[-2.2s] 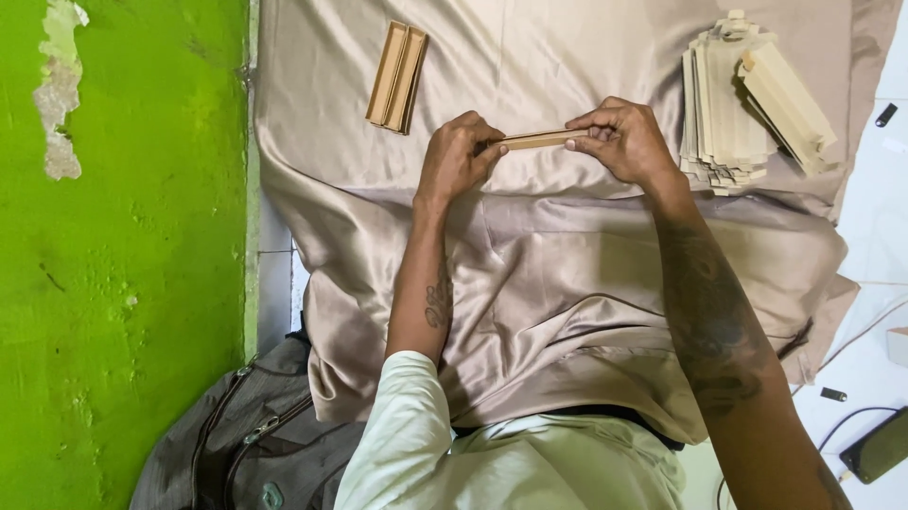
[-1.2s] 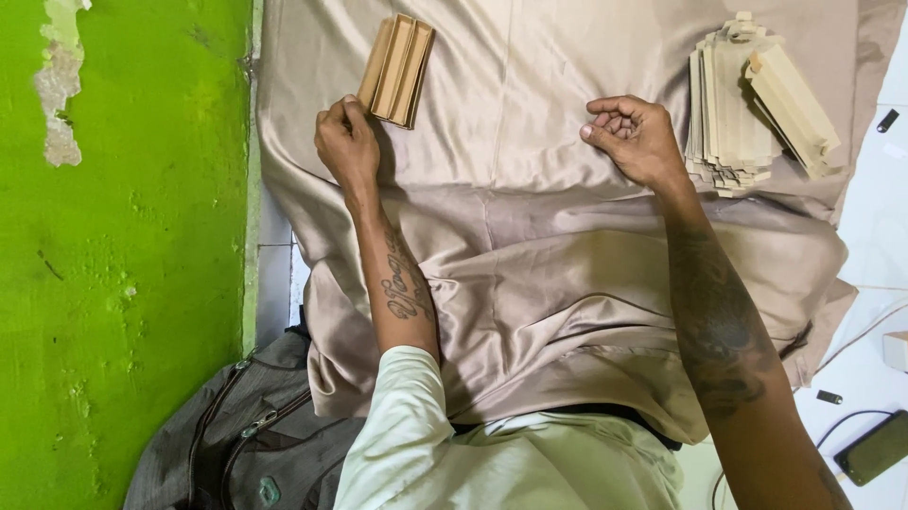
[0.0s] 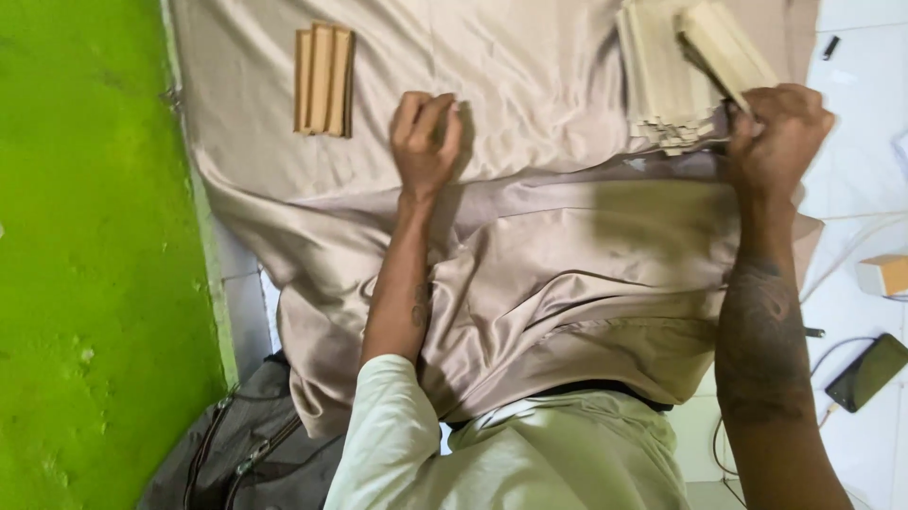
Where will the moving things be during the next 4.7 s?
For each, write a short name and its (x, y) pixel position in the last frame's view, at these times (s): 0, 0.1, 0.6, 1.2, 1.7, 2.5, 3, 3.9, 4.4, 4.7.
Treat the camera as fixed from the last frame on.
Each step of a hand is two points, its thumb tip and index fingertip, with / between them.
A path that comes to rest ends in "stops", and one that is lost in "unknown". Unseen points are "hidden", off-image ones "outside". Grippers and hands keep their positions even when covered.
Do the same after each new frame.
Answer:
creased cream and brown cardboard blank: (732, 57) (734, 55) (523, 112) (494, 111) (496, 102) (496, 109) (496, 107) (497, 109) (490, 118) (495, 120)
left hand: (451, 102)/(452, 97) (456, 100)/(457, 95) (479, 136)/(474, 73) (451, 141)/(443, 126) (462, 138)/(446, 124) (447, 140)/(442, 128) (471, 123)/(469, 127) (469, 120)/(455, 104) (468, 116)/(464, 117) (499, 131)/(486, 120)
right hand: (743, 112)/(738, 98) (721, 107)/(746, 97) (552, 132)/(548, 117) (557, 124)/(550, 98) (547, 126)/(552, 104) (540, 117)/(542, 111) (521, 120)/(527, 129) (517, 111)/(519, 60) (524, 106)/(520, 109) (508, 119)/(503, 114)

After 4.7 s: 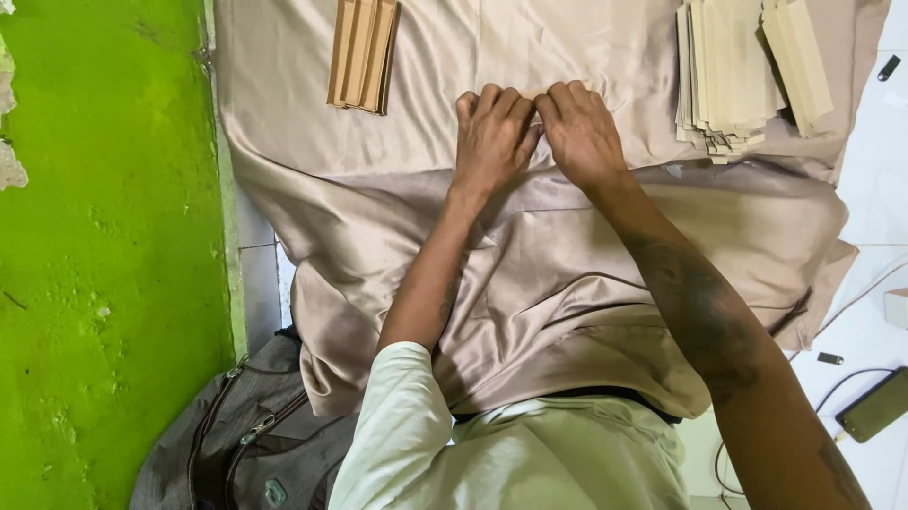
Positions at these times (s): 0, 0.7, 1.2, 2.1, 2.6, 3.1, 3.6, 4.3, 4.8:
left hand: (538, 124)/(526, 111) (515, 107)/(510, 103) (503, 120)/(510, 111) (524, 117)/(524, 118) (507, 115)/(505, 117) (496, 119)/(492, 105) (488, 118)/(484, 105) (506, 117)/(507, 107) (487, 117)/(483, 118)
right hand: (549, 112)/(544, 106) (565, 93)/(556, 100) (564, 101)/(547, 100) (546, 123)/(548, 101) (553, 115)/(555, 105) (556, 110)/(560, 105) (559, 113)/(559, 94) (551, 114)/(551, 98) (554, 109)/(553, 99)

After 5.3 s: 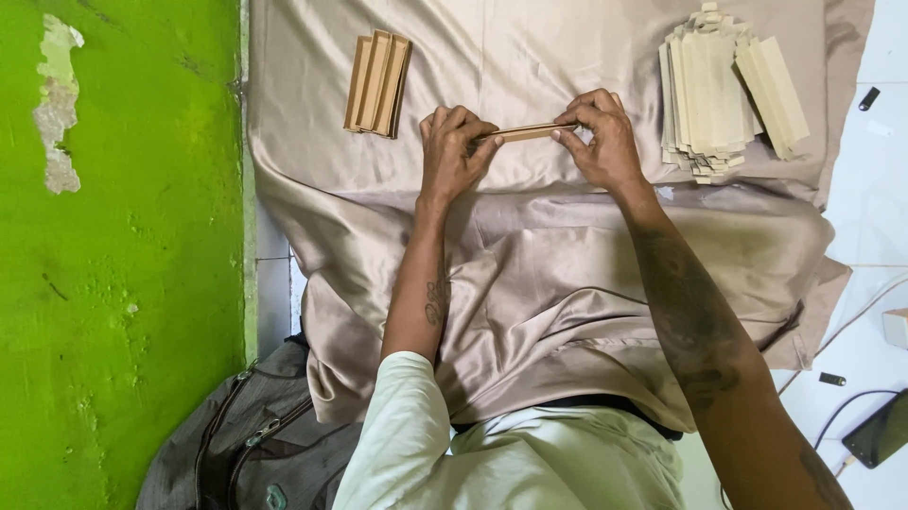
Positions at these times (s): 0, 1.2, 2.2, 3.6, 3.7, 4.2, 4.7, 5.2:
creased cream and brown cardboard blank: (526, 133) (546, 146) (541, 132) stops
left hand: (504, 136)/(497, 131) (543, 176)/(543, 142) (540, 197)/(540, 155) (531, 171)/(537, 153) (531, 172)/(539, 152) (537, 181)/(542, 140) (539, 175)/(540, 142) (534, 167)/(529, 139)
right hand: (553, 131)/(557, 122) (538, 144)/(541, 113) (550, 185)/(543, 128) (556, 187)/(539, 132) (555, 186)/(541, 131) (555, 179)/(540, 137) (555, 177)/(539, 136) (547, 149)/(542, 134)

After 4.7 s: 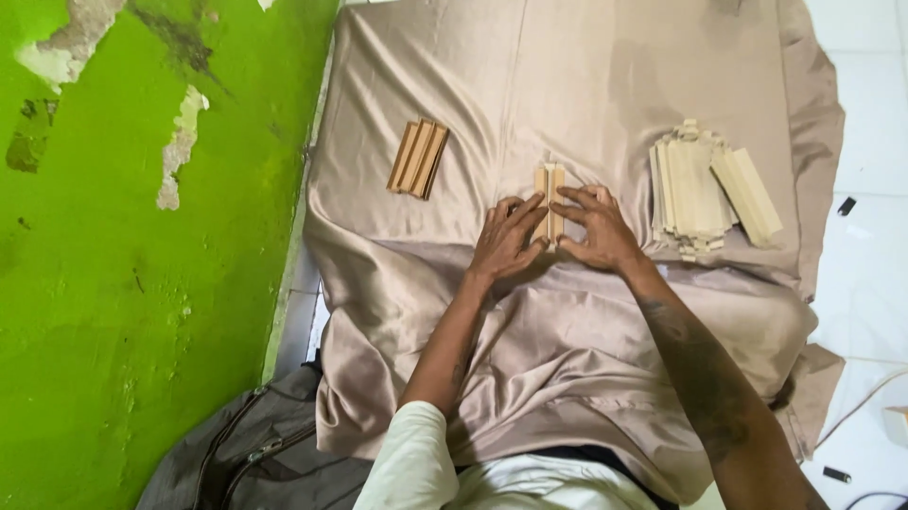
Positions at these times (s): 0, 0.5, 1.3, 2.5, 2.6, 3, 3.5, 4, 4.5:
left hand: (546, 240)/(548, 214) (543, 235)/(541, 212) (549, 182)/(545, 177) (547, 179)/(543, 170) (546, 178)/(546, 177) (553, 205)/(546, 179) (551, 196)/(551, 177) (550, 179)/(549, 168) (548, 180)/(548, 170)
right hand: (560, 244)/(548, 209) (555, 220)/(551, 208) (555, 181)/(555, 175) (562, 189)/(555, 178) (561, 191)/(553, 181) (566, 204)/(557, 190) (567, 195)/(564, 168) (560, 191)/(563, 160) (555, 200)/(557, 172)

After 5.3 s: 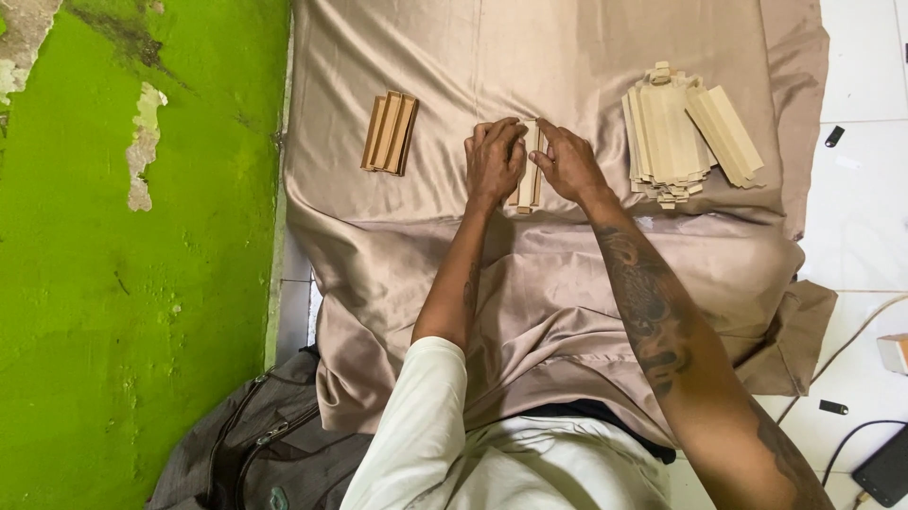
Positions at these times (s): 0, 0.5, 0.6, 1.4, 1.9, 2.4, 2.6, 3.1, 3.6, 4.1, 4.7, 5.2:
left hand: (522, 141)/(526, 132) (523, 138)/(525, 128) (523, 139)/(525, 130) (521, 140)/(517, 127) (521, 140)/(521, 127) (523, 138)/(518, 129) (523, 138)/(518, 130) (522, 150)/(520, 128) (520, 148)/(520, 125) (521, 149)/(517, 139) (513, 157)/(519, 151) (512, 156)/(517, 151)
right hand: (535, 157)/(537, 122) (532, 154)/(530, 134) (533, 154)/(530, 136) (535, 148)/(536, 121) (535, 150)/(536, 122) (533, 148)/(535, 125) (531, 147)/(537, 127) (537, 145)/(539, 122) (534, 153)/(539, 132) (542, 153)/(545, 136) (544, 149)/(540, 144) (544, 148)/(541, 145)

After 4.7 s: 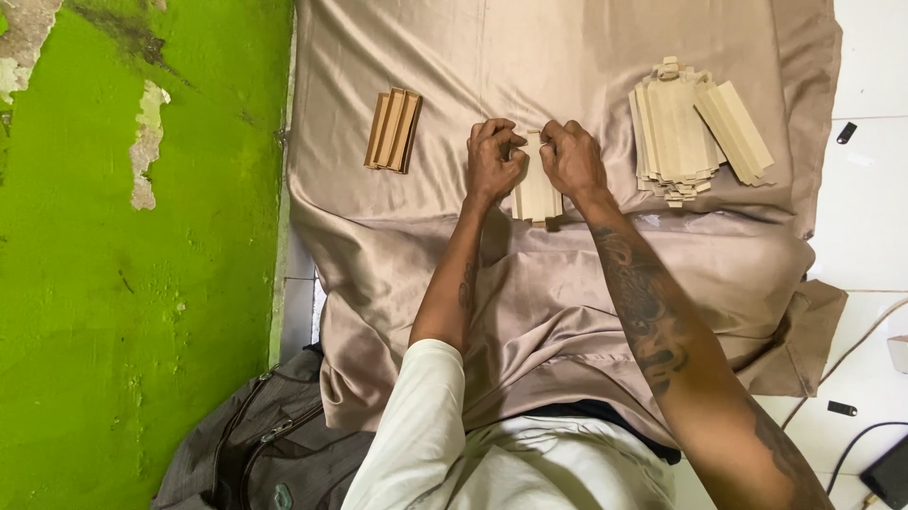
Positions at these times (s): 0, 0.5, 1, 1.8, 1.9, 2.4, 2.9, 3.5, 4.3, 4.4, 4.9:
creased cream and brown cardboard blank: (536, 178) (535, 178) (535, 178) (535, 179) (534, 179) (536, 176) (535, 174) (535, 176) (537, 140) stops
right hand: (549, 146)/(545, 141) (549, 145)/(546, 142) (549, 146)/(546, 142) (549, 146)/(546, 142) (550, 145)/(545, 141) (548, 140)/(550, 136) (557, 143)/(540, 127) (539, 142)/(538, 140) (561, 164)/(544, 152) (562, 162)/(545, 147) (545, 174)/(540, 162)

